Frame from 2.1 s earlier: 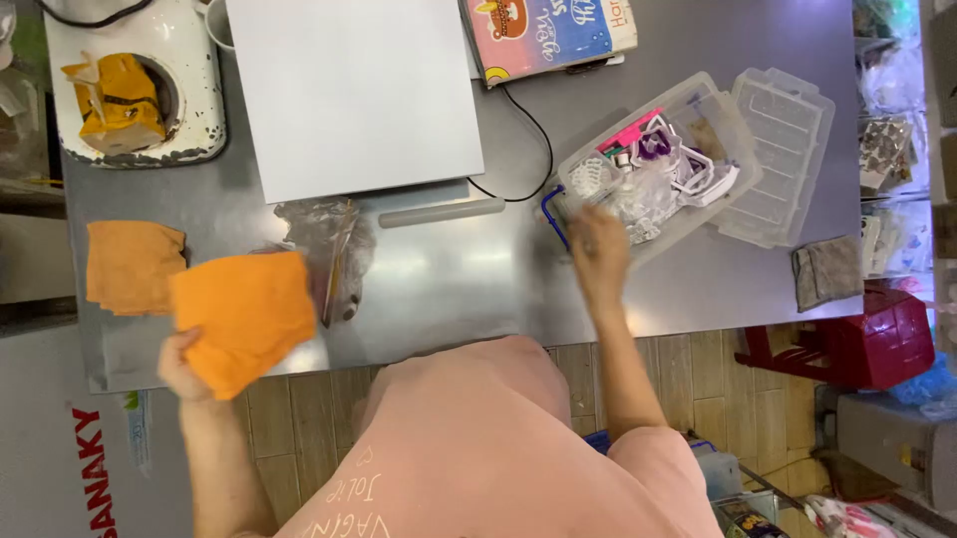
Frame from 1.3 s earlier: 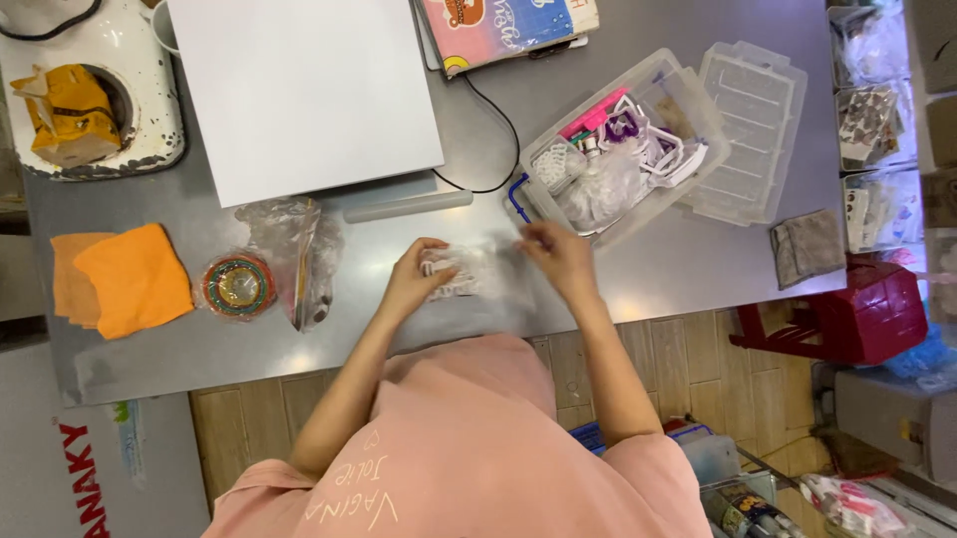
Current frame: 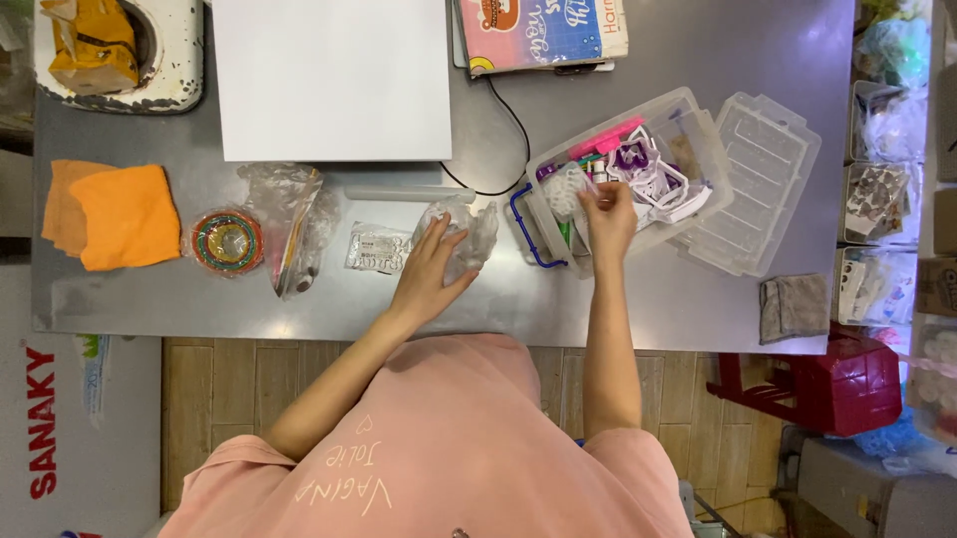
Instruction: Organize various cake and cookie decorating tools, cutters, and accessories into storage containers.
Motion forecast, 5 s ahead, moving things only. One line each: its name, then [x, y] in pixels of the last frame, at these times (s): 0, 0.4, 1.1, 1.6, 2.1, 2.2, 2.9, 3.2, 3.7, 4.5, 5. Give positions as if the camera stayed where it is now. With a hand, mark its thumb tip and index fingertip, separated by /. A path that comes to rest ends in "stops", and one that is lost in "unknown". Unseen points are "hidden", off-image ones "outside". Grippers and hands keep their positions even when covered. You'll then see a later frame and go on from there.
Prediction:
pack of white number cutters: [380, 248] [380, 248] [374, 221] [360, 225] stops
plastic bag of white cutters: [461, 232] [411, 232] stops
small pack of white patterned cutters: [565, 190] [443, 276] [334, 263] stops
clear storage box with blue handle: [628, 179] [628, 179] [573, 229] [555, 232] stops
folded printed paper: hidden [522, 265] [522, 265] [522, 265] [522, 265] [522, 265] [515, 261] [553, 138] [475, 105] stops
coloring bottle with red-topped white cap: hidden hidden hidden hidden hidden hidden hidden hidden hidden [677, 278] [613, 113]
left hand: [475, 273]/[462, 228] [444, 291]/[443, 261] [411, 257]/[390, 232] [425, 283]/[411, 258] [414, 300]/[405, 274] [416, 300]/[406, 275] [443, 299]/[437, 272] [415, 295]/[408, 271] [422, 293]/[416, 271] [516, 227]/[520, 221] [549, 124]/[543, 107]
right hand: [582, 194]/[601, 190] [510, 267]/[523, 240] [521, 274]/[523, 253] [542, 213]/[547, 211] [653, 126]/[656, 126] [652, 137]/[654, 131] [534, 263]/[555, 253] [577, 147]/[578, 156] [530, 248]/[539, 204] [684, 274]/[704, 263] [611, 118]/[621, 99]

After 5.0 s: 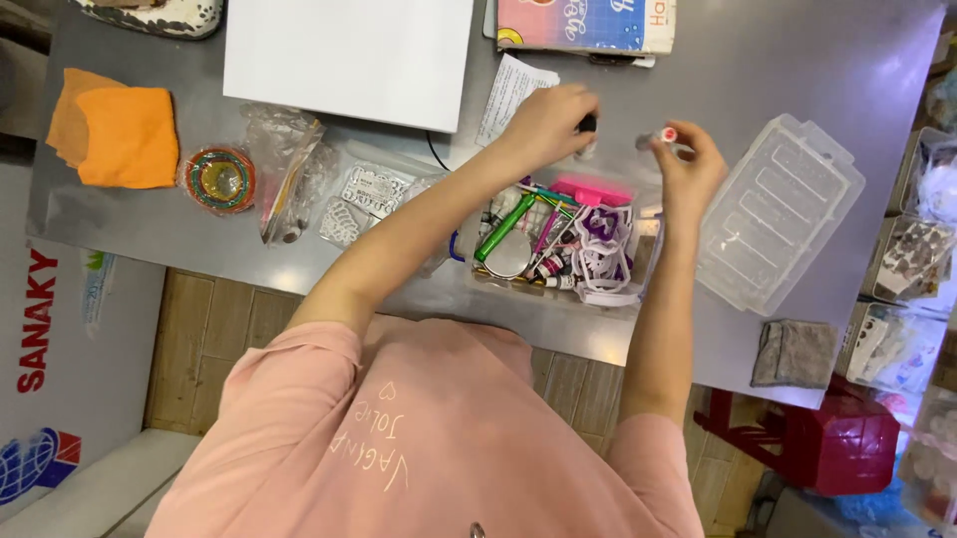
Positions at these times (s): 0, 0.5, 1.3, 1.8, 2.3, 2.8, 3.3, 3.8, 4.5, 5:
clear storage box with blue handle: [565, 242] [565, 242] [565, 242] [565, 242] [565, 242] [565, 242] [559, 278] [568, 291] stops
coloring bottle with red-topped white cap: [659, 139] [592, 135] stops
purple coloring bottle with black cap: hidden hidden [579, 207] [575, 130] [562, 131] stops
small dark coloring bottle: hidden hidden hidden hidden [607, 152] [568, 156] stops
left hand: [590, 136]/[588, 117] [573, 124]/[578, 112] [580, 217]/[585, 195] [565, 153]/[565, 129] [502, 223]/[512, 204] [512, 223]/[513, 212] [510, 250]/[510, 238] [509, 279]/[525, 257] [505, 291]/[522, 265] [506, 290]/[510, 285]
right hand: [656, 141]/[672, 124] [614, 137]/[625, 122] [583, 244]/[591, 222] [549, 272]/[555, 253] [588, 158]/[603, 144] [574, 151]/[581, 146] [631, 220]/[638, 220] [643, 230]/[644, 242] [641, 230]/[637, 238] [642, 231]/[638, 237]

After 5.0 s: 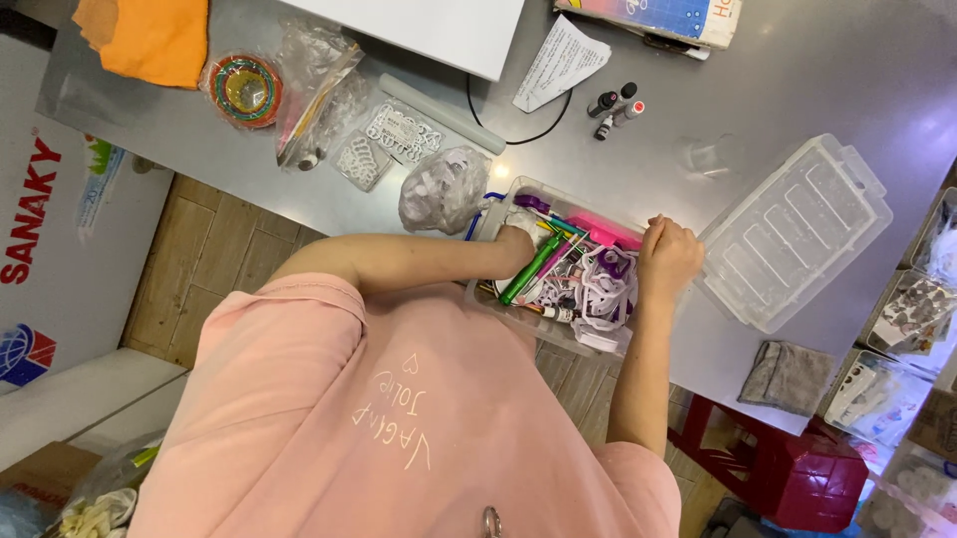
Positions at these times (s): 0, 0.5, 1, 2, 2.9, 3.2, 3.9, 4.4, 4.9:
small white coloring bottle: hidden [554, 130] [560, 131] [576, 112] [577, 138] stops
small white-capped coloring bottle: hidden hidden [621, 147] [621, 113] [613, 145] stops
left hand: [507, 260]/[512, 256] [558, 146]/[554, 122] [561, 145]/[556, 126] [568, 127]/[581, 104] [539, 256]/[550, 236] [517, 226]/[521, 207] [532, 226]/[536, 219] [521, 239]/[529, 227] [558, 228]/[565, 221]
right hand: [659, 220]/[654, 226] [576, 255]/[582, 241] [610, 149]/[626, 138] [608, 123]/[624, 111] [556, 300]/[550, 288] [566, 293]/[562, 285] [644, 183]/[671, 158] [589, 316]/[592, 300] [625, 328]/[632, 327]

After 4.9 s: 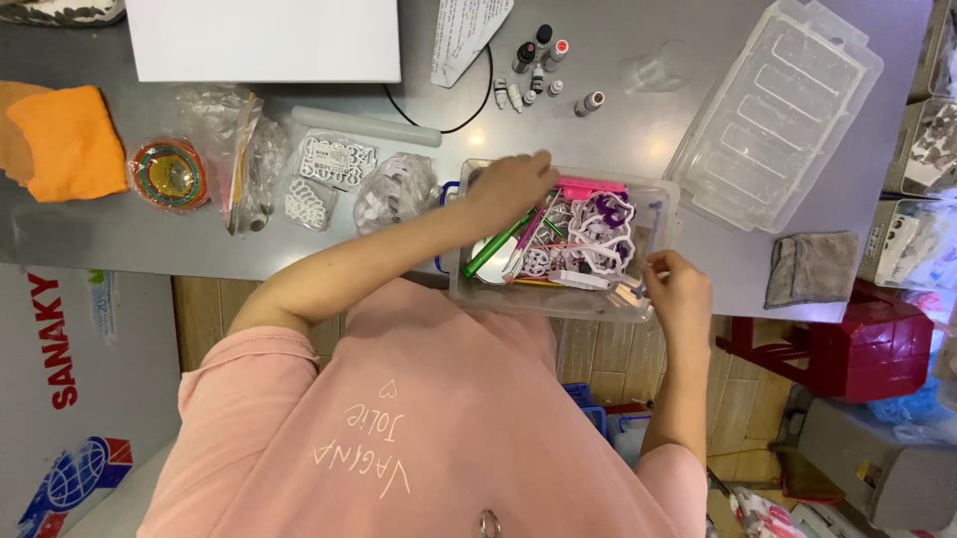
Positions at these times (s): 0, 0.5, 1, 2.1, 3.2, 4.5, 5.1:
clear storage box with blue handle: [562, 239] [577, 238] [577, 238] [577, 238] [577, 238] [572, 252] [606, 231]
small black coloring bottle: hidden hidden hidden hidden [496, 88] [519, 122] [550, 109]
small pink coloring bottle: hidden hidden hidden hidden hidden [514, 165] [558, 131]
white plaque cookie cutters: [603, 235] [615, 228] [627, 222] [603, 227] [603, 227] [603, 227] [629, 236]
left hand: [537, 193]/[541, 184] [495, 117]/[487, 98] [569, 216]/[573, 211] [578, 280]/[598, 273] [501, 100]/[510, 85] [516, 175]/[531, 166] [550, 236]/[551, 225]
right hand: [643, 266]/[651, 262] [640, 220]/[644, 215] [653, 213]/[652, 209] [654, 274]/[658, 263] [629, 251]/[632, 234] [652, 235]/[689, 206] [620, 253]/[646, 246]

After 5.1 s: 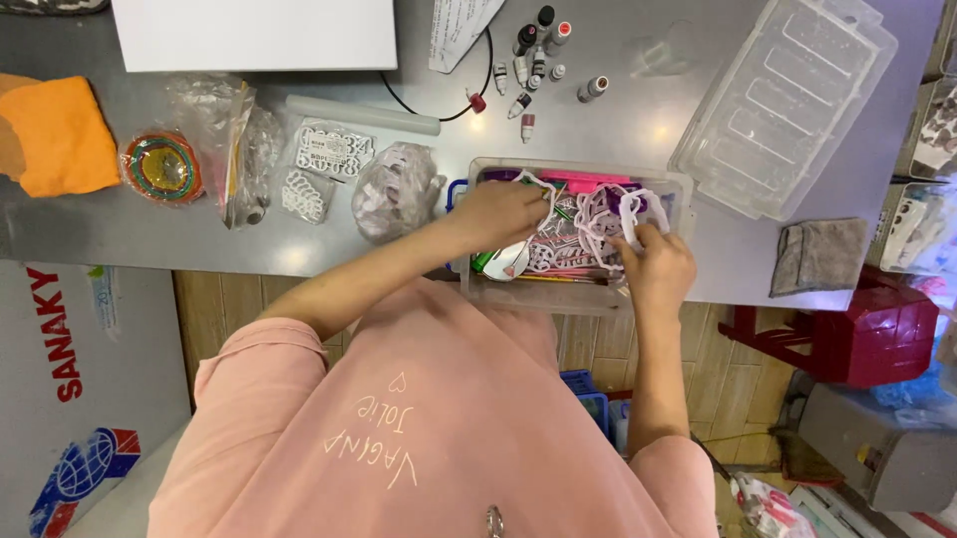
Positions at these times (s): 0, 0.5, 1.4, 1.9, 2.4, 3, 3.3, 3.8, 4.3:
white lattice cookie cutter: hidden hidden [636, 184] [292, 3] outside outside stops
white plaque cookie cutters: [621, 220] [601, 208] [719, 162] [463, 78] outside outside stops
purple letter M cutter: hidden hidden hidden [580, 176] [580, 176] [656, 165] [666, 171] [495, 207] outside
left hand: [539, 221]/[540, 211] [532, 221]/[538, 205] [461, 198]/[467, 178] [274, 14]/outside outside [372, 195]/[372, 161] [433, 213]/[441, 179] [515, 201]/[534, 172] [360, 8]/outside
right hand: [611, 238]/[637, 230] [570, 253]/[606, 218] [668, 209]/[668, 187] [421, 129]/[427, 117] outside [653, 193]/[664, 171] [647, 173]/[687, 158] [486, 237]/[500, 210] [526, 160]/[538, 164]

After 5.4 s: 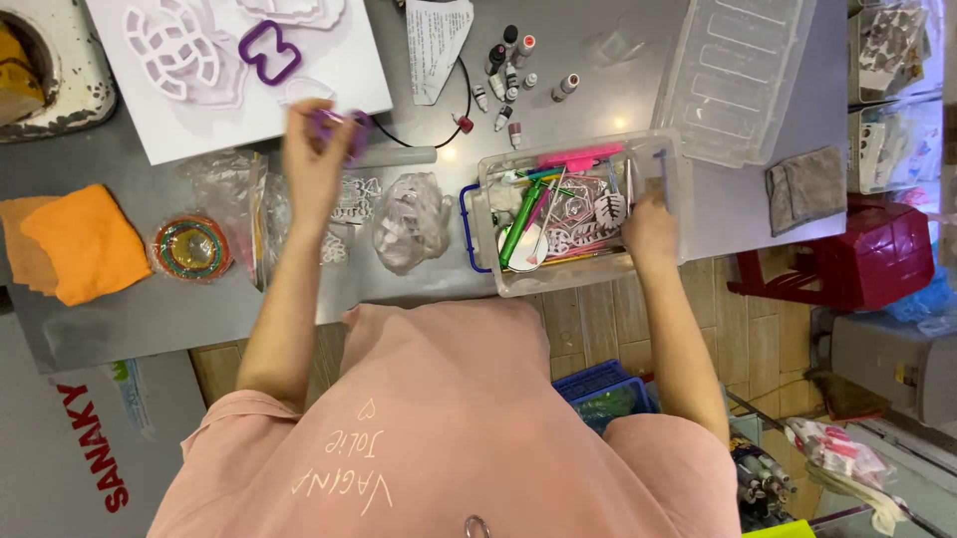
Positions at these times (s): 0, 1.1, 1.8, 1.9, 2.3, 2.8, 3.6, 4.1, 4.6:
purple letter S cutter: [341, 130] [354, 77] stops
purple letter A cutter: hidden [291, 146] [359, 218] stops
bunch of white embossing cutters: [601, 217] [601, 217] [600, 237] [599, 234] [649, 212] [521, 116] [120, 103] [185, 105] [185, 105]
left hand: [348, 121]/[331, 106] [217, 95]/[213, 102] [570, 265]/[571, 264] [581, 264]/[581, 263] [587, 258]/[592, 246] [516, 113]/[497, 84] [132, 88]/[93, 88] [128, 97]/[92, 83] [231, 162]/[183, 128]
right hand: [632, 215]/[636, 203] [456, 124]/[464, 125] [608, 248]/[608, 217] [607, 249]/[611, 211] [644, 236]/[666, 220] [554, 112]/[542, 108] [569, 186]/[579, 178] [578, 201]/[574, 187] [541, 191]/[526, 176]

